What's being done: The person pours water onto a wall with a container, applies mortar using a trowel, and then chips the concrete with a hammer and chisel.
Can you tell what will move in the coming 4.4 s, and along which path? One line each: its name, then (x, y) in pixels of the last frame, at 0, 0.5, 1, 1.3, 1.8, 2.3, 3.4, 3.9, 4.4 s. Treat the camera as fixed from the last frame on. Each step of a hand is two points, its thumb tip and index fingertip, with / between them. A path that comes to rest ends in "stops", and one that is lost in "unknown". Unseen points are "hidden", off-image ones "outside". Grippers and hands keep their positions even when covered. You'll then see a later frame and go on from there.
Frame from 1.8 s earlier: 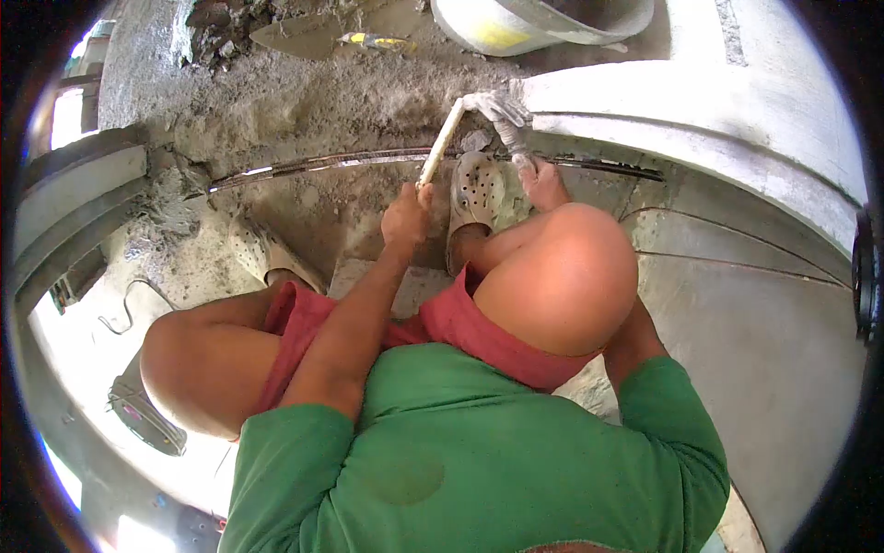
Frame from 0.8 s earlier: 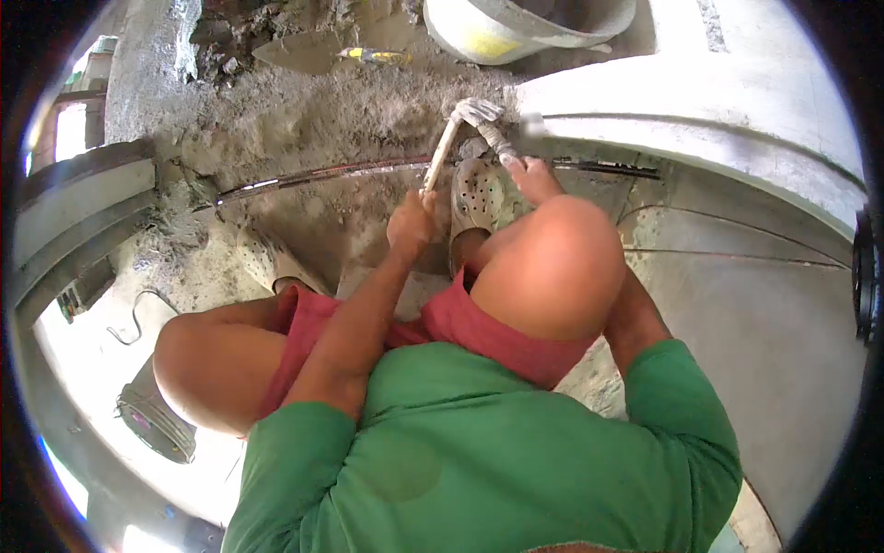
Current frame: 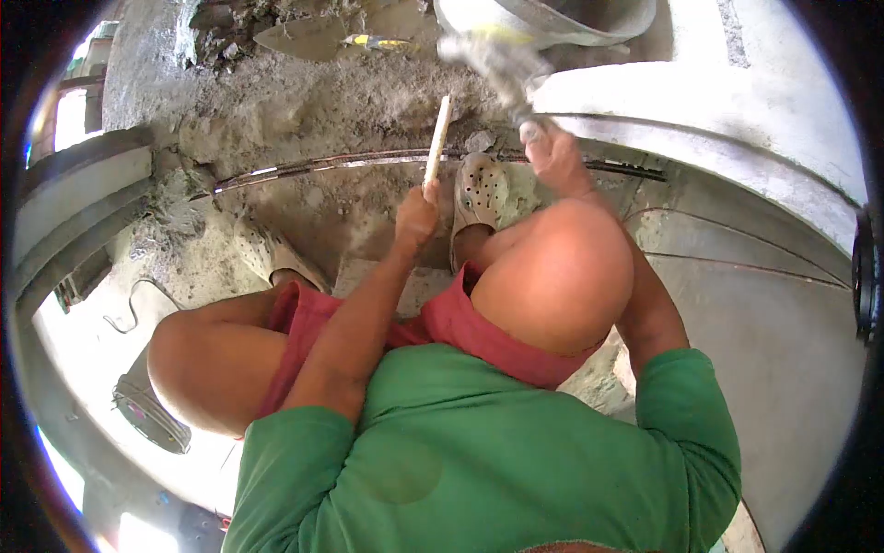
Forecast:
claw hammer: (512, 91) (522, 82) (524, 87) (516, 68) (508, 132) (526, 114) (488, 124) (474, 126) (526, 111)
chisel with cream-colored sleeve: (438, 142) (433, 146) (432, 145) (432, 145) (433, 148) (416, 150) (410, 153) (408, 157) (431, 160)
left hand: (433, 181)/(424, 197) (427, 184)/(418, 200) (427, 184)/(414, 199) (428, 184)/(417, 199) (430, 186)/(423, 209) (400, 194)/(385, 203) (402, 197)/(390, 211) (399, 199)/(388, 208) (409, 204)/(393, 211)
right hand: (522, 124)/(527, 135) (525, 122)/(530, 125) (521, 122)/(525, 124) (528, 100)/(528, 119) (522, 160)/(532, 170) (538, 148)/(532, 170) (500, 153)/(518, 155) (491, 152)/(509, 150) (530, 147)/(530, 162)

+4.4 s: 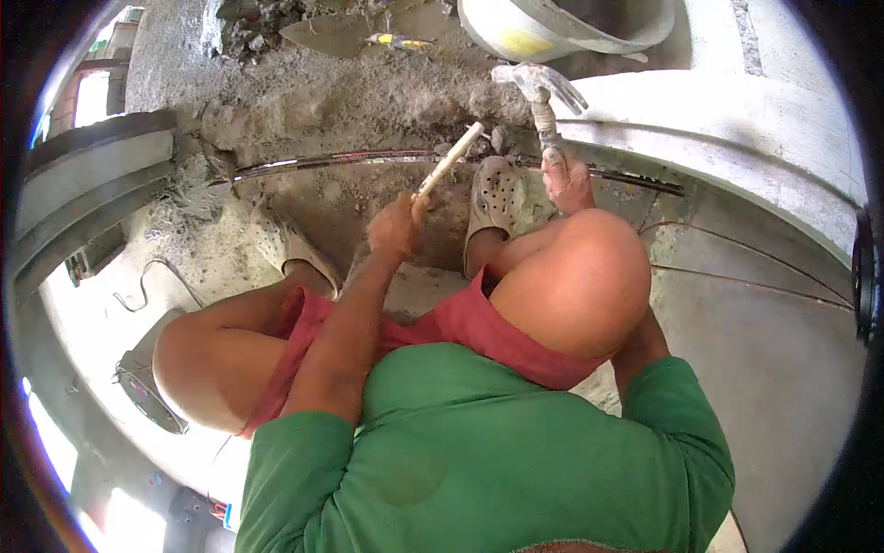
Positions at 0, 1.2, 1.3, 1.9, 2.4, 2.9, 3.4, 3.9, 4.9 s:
claw hammer: (544, 116) (509, 131) (514, 129) (530, 118) (512, 117) (482, 105) (502, 82) (473, 113) (502, 88)
chisel with cream-colored sleeve: (449, 160) (437, 150) (438, 148) (443, 170) (394, 124) (421, 118) (415, 124) (415, 133) (393, 111)
left hand: (425, 203)/(409, 209) (424, 189)/(409, 201) (422, 189)/(408, 200) (419, 205)/(405, 214) (389, 167)/(378, 176) (414, 164)/(398, 162) (405, 171)/(389, 175) (406, 173)/(392, 178) (396, 159)/(382, 167)
right hand: (547, 152)/(546, 167) (519, 154)/(531, 160) (523, 154)/(533, 164) (532, 150)/(537, 166) (527, 146)/(531, 164) (500, 135)/(520, 135) (514, 114)/(528, 129) (492, 135)/(513, 138) (515, 116)/(526, 135)

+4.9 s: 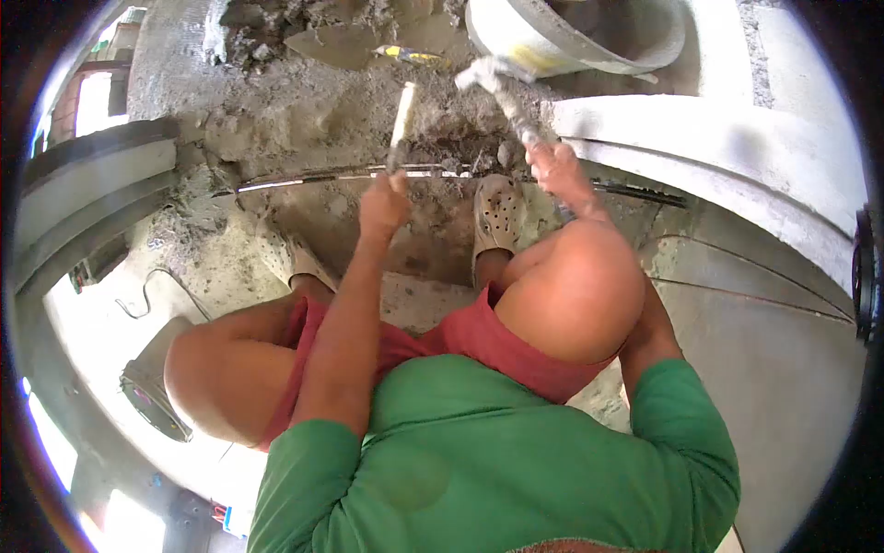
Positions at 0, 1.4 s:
claw hammer: (512, 108) (456, 64)
chisel with cream-colored sleeve: (401, 127) (396, 105)
left hand: (404, 176)/(390, 184) (379, 128)/(379, 131)
right hand: (525, 137)/(535, 155) (482, 75)/(478, 44)

